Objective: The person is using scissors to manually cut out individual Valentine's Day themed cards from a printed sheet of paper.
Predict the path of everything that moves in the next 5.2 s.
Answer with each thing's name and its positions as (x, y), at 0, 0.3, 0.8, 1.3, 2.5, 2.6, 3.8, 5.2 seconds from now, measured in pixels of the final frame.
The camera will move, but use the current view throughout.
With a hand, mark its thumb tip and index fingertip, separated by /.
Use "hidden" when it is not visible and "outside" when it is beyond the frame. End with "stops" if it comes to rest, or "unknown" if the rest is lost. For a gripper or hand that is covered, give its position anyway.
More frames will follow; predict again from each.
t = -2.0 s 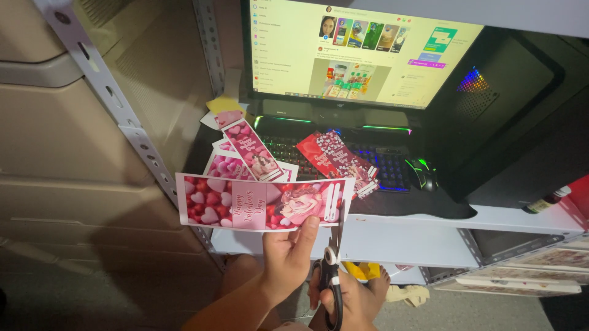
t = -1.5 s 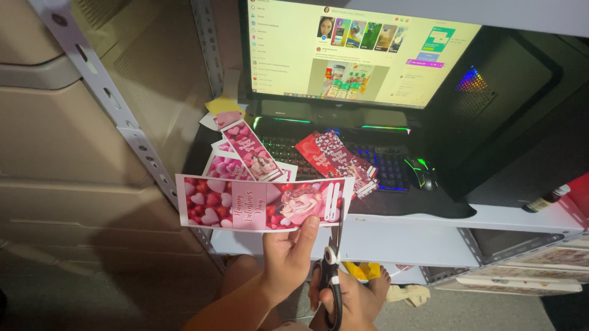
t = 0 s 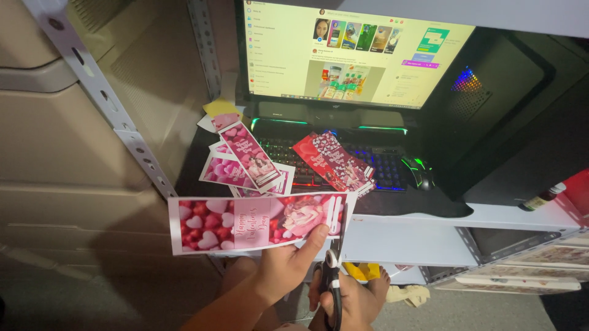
pink Valentine's card with hearts and a rose: (261, 223) (262, 223) (263, 225) (263, 225) (323, 201) (323, 198) (313, 157) (317, 156)
black and white scissors: (331, 260) (332, 259) (331, 259) (331, 259) (394, 243) (394, 242) (330, 268) (331, 269)
left hand: (324, 228)/(322, 204) (323, 228)/(321, 209) (324, 233)/(325, 214) (325, 233)/(324, 212) (322, 254)/(309, 210) (322, 251)/(302, 184) (318, 221)/(322, 200) (320, 223)/(326, 203)
right hand: (321, 295)/(315, 311) (319, 294)/(314, 306) (323, 298)/(314, 308) (322, 298)/(314, 308) (337, 255)/(350, 251) (338, 253)/(349, 249) (318, 306)/(309, 299) (328, 293)/(317, 298)

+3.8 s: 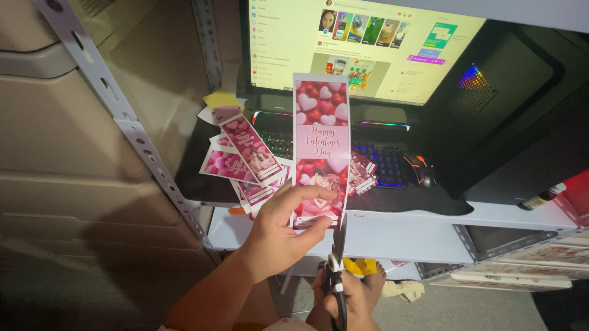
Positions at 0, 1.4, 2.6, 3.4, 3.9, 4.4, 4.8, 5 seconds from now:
pink Valentine's card with hearts and a rose: (322, 152) (327, 151) (330, 153) (332, 152) stops
left hand: (326, 217)/(330, 196) (327, 218)/(334, 199) (329, 220)/(336, 204) (329, 222)/(338, 204) stops
right hand: (324, 302)/(313, 294) (332, 288)/(319, 293) (336, 307)/(315, 292) (336, 307)/(315, 295) (339, 271)/(323, 287) (335, 307)/(315, 301) stops

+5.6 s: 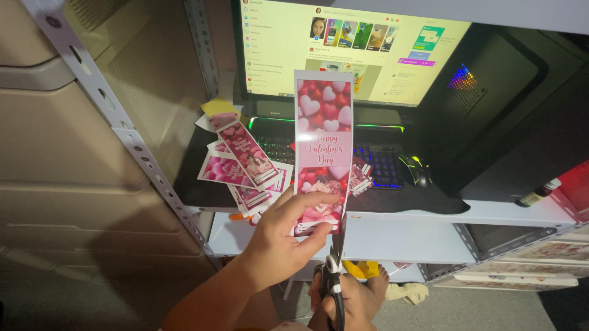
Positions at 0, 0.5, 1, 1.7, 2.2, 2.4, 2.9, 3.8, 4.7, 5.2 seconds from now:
pink Valentine's card with hearts and a rose: (323, 154) (325, 154) (335, 159) (325, 167) (335, 177) (334, 177) (339, 186) (323, 189) (328, 200) (331, 207)
black and white scissors: (332, 265) (332, 264) (335, 262) (331, 264) (335, 262) (334, 262) (336, 265) (333, 267) (331, 279) (335, 288)
left hand: (324, 222)/(333, 199) (325, 221)/(334, 198) (328, 226)/(338, 201) (323, 211)/(325, 184) (327, 220)/(330, 195) (325, 220)/(328, 195) (329, 227)/(333, 203) (325, 219)/(324, 192) (320, 218)/(323, 197) (323, 225)/(327, 202)
right hand: (326, 301)/(314, 308) (322, 298)/(313, 308) (325, 297)/(315, 308) (326, 298)/(309, 299) (325, 296)/(313, 306) (328, 300)/(314, 305) (325, 296)/(317, 300) (321, 294)/(312, 297) (310, 283)/(307, 287) (318, 283)/(312, 273)

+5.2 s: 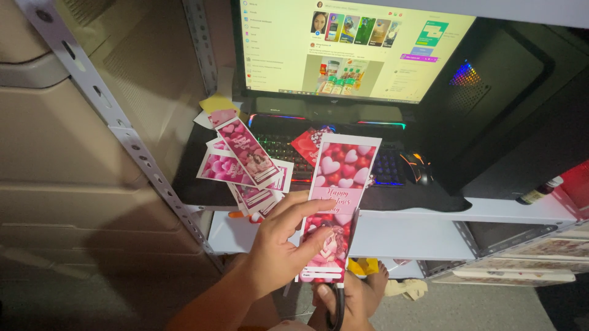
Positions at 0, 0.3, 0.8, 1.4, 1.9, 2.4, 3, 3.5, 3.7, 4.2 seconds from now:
pink Valentine's card with hearts and a rose: (335, 208) (333, 208) (336, 214) (329, 213) (333, 227) (330, 230) (333, 234) (335, 241) stops
black and white scissors: (339, 289) (338, 289) (340, 296) (340, 281) (341, 306) (338, 308) (336, 314) stops
left hand: (327, 227)/(332, 203) (327, 226)/(330, 204) (329, 233)/(334, 209) (329, 222)/(329, 196) (331, 227)/(333, 205) (329, 229)/(332, 205) (332, 234)/(336, 212) (333, 241)/(338, 218) stops
right hand: (321, 284)/(315, 274) (321, 282)/(317, 277) (320, 281)/(316, 296) (319, 285)/(315, 277) (319, 281)/(318, 263) (317, 274)/(323, 258) (342, 266)/(358, 251) (338, 279)/(331, 271) (327, 282)/(325, 262) (346, 265)/(348, 254)

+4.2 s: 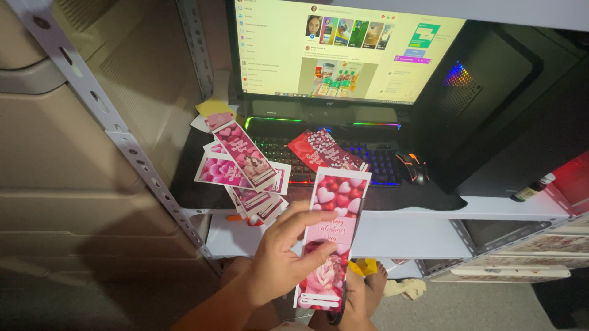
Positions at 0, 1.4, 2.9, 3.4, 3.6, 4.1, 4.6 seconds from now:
pink Valentine's card with hearts and a rose: (329, 238) (325, 255) (321, 252) (324, 258) stops
black and white scissors: (338, 314) (342, 296) (341, 280) (342, 285) (342, 286) (342, 299) (342, 296)
left hand: (333, 243)/(333, 216) (327, 239)/(330, 214) (324, 239)/(325, 210) (325, 243)/(326, 215) stops
right hand: (343, 264)/(346, 254) (323, 278)/(321, 259) (327, 284)/(323, 268) (356, 272)/(353, 267) (360, 267)/(340, 247) (338, 268)/(338, 252) (350, 262)/(340, 249)

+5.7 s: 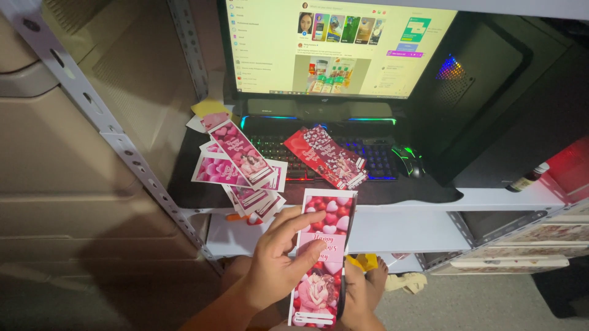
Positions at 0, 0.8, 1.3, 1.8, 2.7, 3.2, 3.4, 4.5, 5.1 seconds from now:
pink Valentine's card with hearts and a rose: (320, 257) (309, 248) (335, 246) (329, 253) (287, 208) (260, 208) (264, 211) (261, 220) (262, 220)
black and white scissors: (343, 276) (421, 220) (440, 241) (447, 245) (401, 250) (326, 284) (332, 269) (327, 259) (328, 259)
left hand: (322, 244)/(323, 215) (323, 242)/(327, 185) outside outside (313, 231)/(318, 235) (302, 221)/(310, 227) (306, 224)/(309, 216) (306, 228)/(307, 205) (306, 228)/(306, 206)
right hand: (325, 273)/(319, 266) (370, 241)/(378, 229) (374, 251)/(385, 254) (379, 253)/(392, 256) (351, 263)/(358, 261) (320, 328)/(320, 300) (328, 302)/(328, 292) (318, 303)/(304, 280) (321, 302)/(304, 281)

